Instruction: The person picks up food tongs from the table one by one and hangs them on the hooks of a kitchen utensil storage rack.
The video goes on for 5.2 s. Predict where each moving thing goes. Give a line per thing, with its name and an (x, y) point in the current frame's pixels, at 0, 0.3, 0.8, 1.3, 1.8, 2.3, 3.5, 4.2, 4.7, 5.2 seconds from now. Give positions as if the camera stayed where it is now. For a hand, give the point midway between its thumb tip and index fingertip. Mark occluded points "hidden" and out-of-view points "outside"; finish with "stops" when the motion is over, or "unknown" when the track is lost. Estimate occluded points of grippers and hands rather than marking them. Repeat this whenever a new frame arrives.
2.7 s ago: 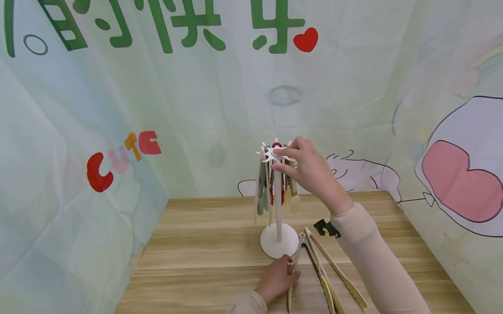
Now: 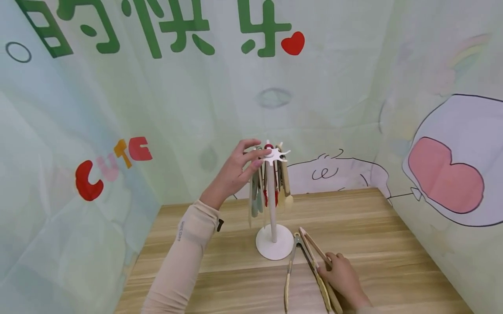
pale pink food tongs: (324, 266) (326, 264) (325, 263) (328, 264) (334, 260) (331, 259) (326, 220) (311, 194) (305, 185) (302, 183)
right hand: (312, 259) (313, 259) (314, 266) (316, 261) (320, 251) (319, 252) (307, 201) (292, 174) (283, 167) (279, 167)

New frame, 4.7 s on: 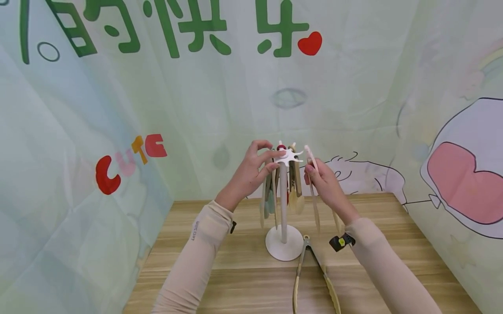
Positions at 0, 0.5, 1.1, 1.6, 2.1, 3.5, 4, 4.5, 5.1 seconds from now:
pale pink food tongs: (320, 187) (316, 185) (309, 187) (304, 188) (304, 188) (299, 186) stops
beige and steel food tongs: (313, 278) (313, 278) (313, 278) (313, 278) (313, 278) (311, 277) (317, 277) (325, 278) (327, 281)
right hand: (296, 168) (292, 168) (290, 168) (290, 171) (290, 171) (307, 255) (313, 261) (314, 258) (298, 252)

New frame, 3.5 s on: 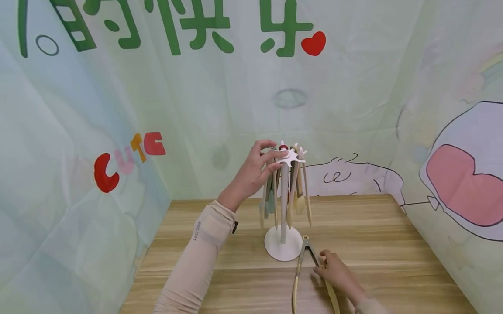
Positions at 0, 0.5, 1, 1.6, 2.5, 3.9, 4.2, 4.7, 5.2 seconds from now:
beige and steel food tongs: (312, 277) (318, 277) (326, 278) (328, 281) (320, 261) (297, 214) (297, 211) (298, 208) (296, 204)
right hand: (307, 255) (312, 261) (314, 259) (297, 252) (303, 225) (288, 181) stops

